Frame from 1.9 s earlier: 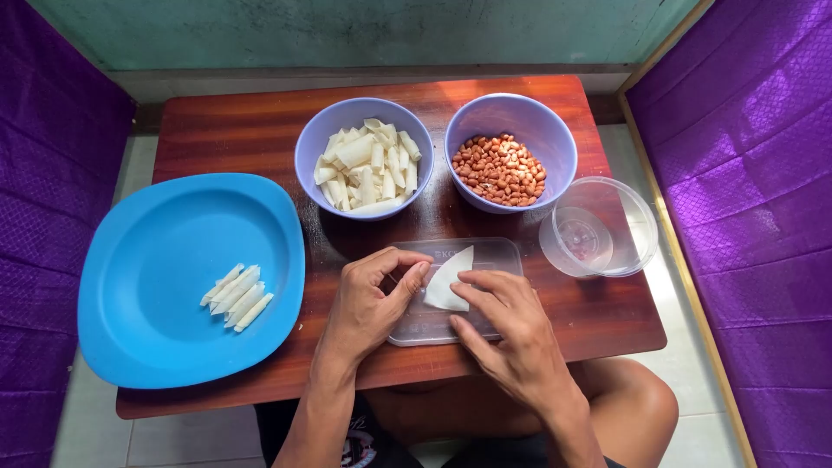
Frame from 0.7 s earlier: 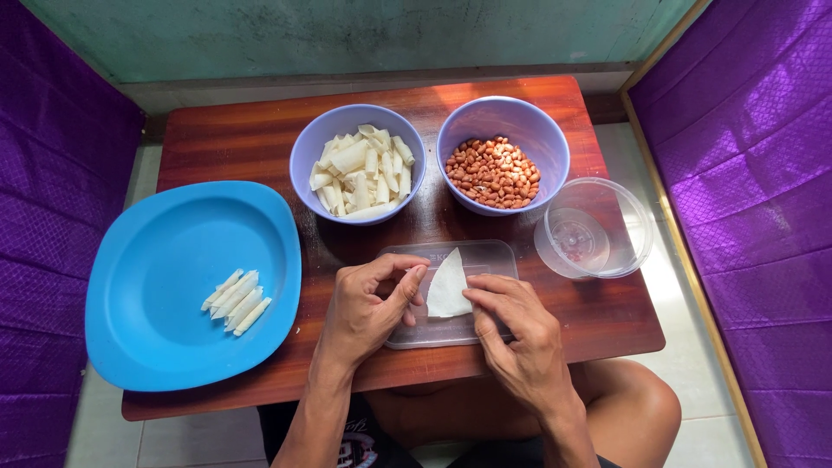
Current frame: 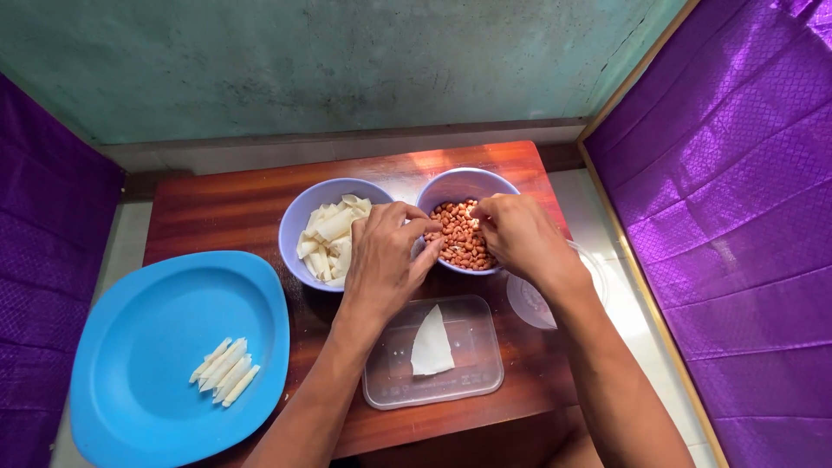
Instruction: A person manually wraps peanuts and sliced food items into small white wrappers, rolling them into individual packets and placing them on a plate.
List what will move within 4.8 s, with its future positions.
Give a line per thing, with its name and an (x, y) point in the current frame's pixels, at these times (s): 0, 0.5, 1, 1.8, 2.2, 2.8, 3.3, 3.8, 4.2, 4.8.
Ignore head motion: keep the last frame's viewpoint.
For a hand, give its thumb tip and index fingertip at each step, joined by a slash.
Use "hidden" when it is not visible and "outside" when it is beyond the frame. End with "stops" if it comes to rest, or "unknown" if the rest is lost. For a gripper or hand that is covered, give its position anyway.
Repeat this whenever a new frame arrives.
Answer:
left hand: (440, 241)/(439, 234) (440, 240)/(439, 232) (440, 242)/(439, 232) (436, 395)/(438, 372) (434, 389)/(433, 385) (433, 390)/(431, 389) (436, 389)/(435, 387) (438, 388)/(436, 386) (434, 386)/(433, 384) (441, 378)/(438, 375)
right hand: (487, 222)/(480, 227) (486, 218)/(478, 223) (468, 221)/(463, 227) (452, 372)/(440, 368) (449, 377)/(443, 372) (457, 380)/(451, 375) (464, 381)/(455, 376) (451, 384)/(445, 383) (445, 385)/(436, 369) (450, 375)/(439, 375)

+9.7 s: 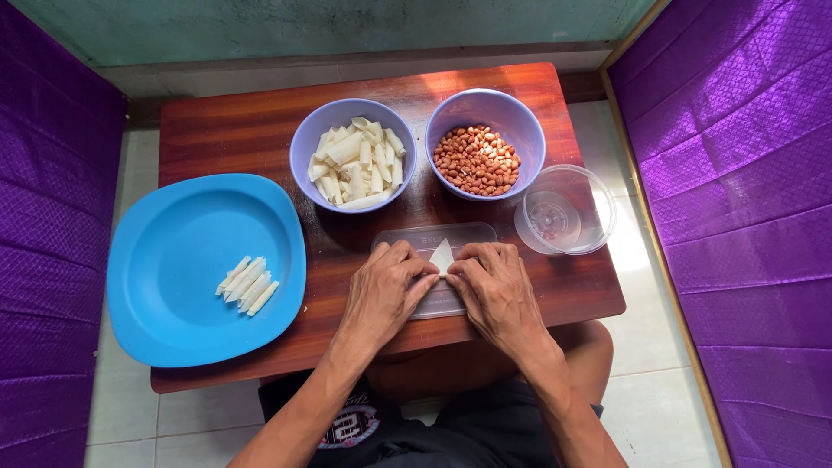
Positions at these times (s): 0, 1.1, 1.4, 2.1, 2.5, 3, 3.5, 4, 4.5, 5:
white triangular food wrapper: (442, 259) (438, 256) (432, 265) (431, 260) (431, 259) (432, 264) (429, 265) (428, 276) (433, 277) (418, 271)
left hand: (434, 279)/(431, 277) (431, 269)/(427, 269) (426, 260)/(428, 235) (433, 271)/(431, 262) (435, 272)/(429, 262) (438, 276)/(432, 264) (439, 275)/(428, 266) (447, 290)/(433, 268) (433, 282)/(439, 267) (425, 275)/(423, 272)
right hand: (447, 272)/(450, 274) (439, 271)/(438, 271) (441, 268)/(438, 270) (439, 268)/(433, 271) (440, 270)/(428, 271) (444, 273)/(420, 275) (443, 274)/(426, 272) (441, 281)/(417, 285) (438, 278)/(425, 293) (419, 292)/(414, 273)

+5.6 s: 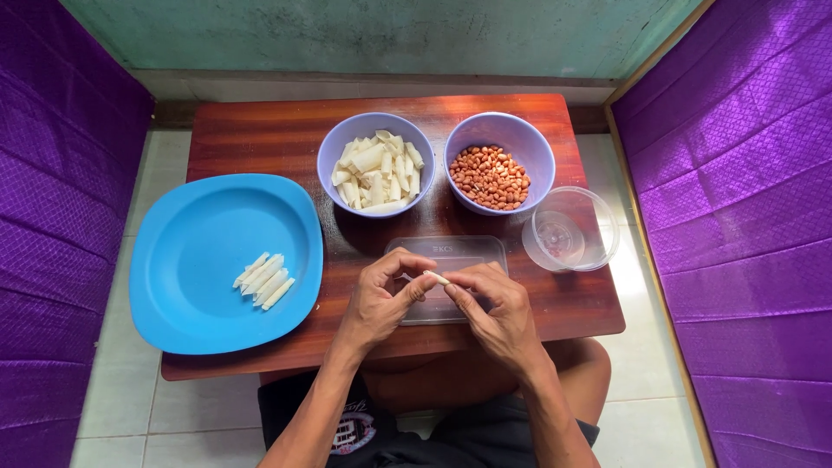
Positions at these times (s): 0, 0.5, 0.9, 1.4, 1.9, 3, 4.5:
white triangular food wrapper: (437, 278) (441, 275) (441, 276) (354, 283) (217, 265) (220, 253) (226, 259)
left hand: (437, 280)/(438, 268) (438, 266)/(443, 271) (432, 274)/(436, 269) (364, 289)/(365, 276) (207, 278)/(210, 268) (201, 254)/(217, 249) (303, 181)/(319, 159)
right hand: (448, 283)/(438, 278) (444, 283)/(440, 274) (451, 281)/(445, 277) (369, 281)/(364, 279) (236, 261)/(229, 261) (229, 238)/(234, 242) (366, 186)/(377, 192)

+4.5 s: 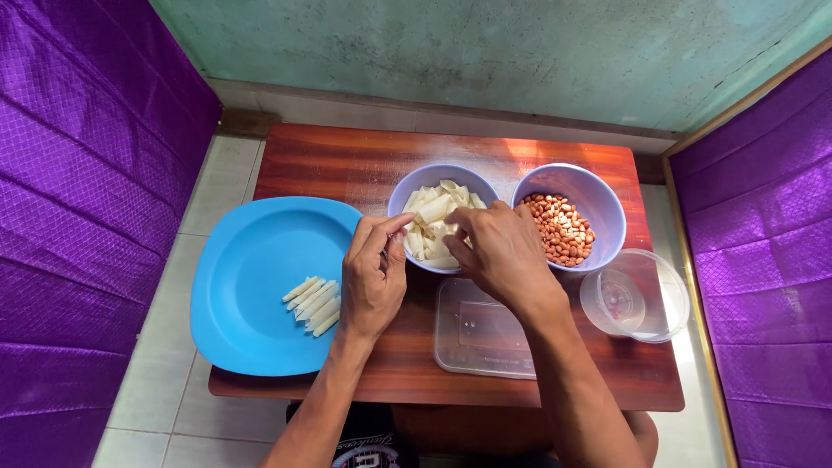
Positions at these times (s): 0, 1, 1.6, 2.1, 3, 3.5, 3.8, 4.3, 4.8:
white curled food wrapper: (435, 208) (462, 239) (481, 305) (497, 335) (499, 322) (509, 314) (510, 320) (518, 328) (516, 326)
left hand: (398, 232)/(416, 212) (419, 238)/(421, 216) (481, 292)/(494, 280) (506, 310)/(502, 336) (509, 317)/(496, 275) (535, 305)/(528, 315) (530, 304)/(512, 333) (537, 312)/(528, 327) (532, 308)/(518, 334)
right hand: (453, 239)/(462, 246) (477, 228)/(469, 222) (502, 318)/(500, 295) (515, 335)/(507, 325) (523, 325)/(525, 302) (539, 302)/(538, 285) (541, 292)/(524, 310) (550, 295)/(538, 306) (544, 301)/(527, 298)

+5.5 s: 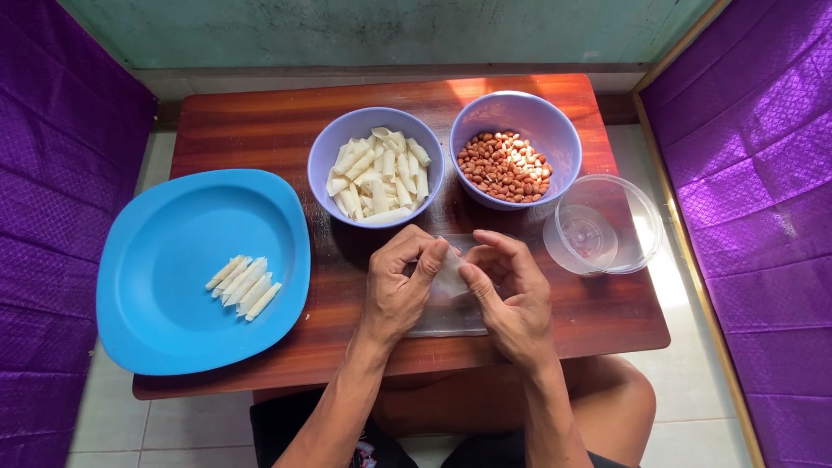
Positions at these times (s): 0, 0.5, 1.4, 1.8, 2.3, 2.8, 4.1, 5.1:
white curled food wrapper: (449, 273) (459, 279) (462, 266) (453, 265) (452, 263) (452, 254) (483, 253) (470, 257)
left hand: (448, 237)/(449, 267) (461, 256)/(456, 247) (450, 243)/(454, 238) (439, 243)/(437, 216) (432, 243)/(434, 217) (433, 244)/(436, 221) (460, 266)/(461, 250) (439, 251)/(439, 232)
right hand: (466, 268)/(476, 233) (460, 268)/(457, 259) (465, 272)/(475, 244) (473, 266)/(482, 241) (476, 270)/(467, 258) (461, 278)/(463, 253) (481, 265)/(494, 228) (486, 266)/(490, 247)

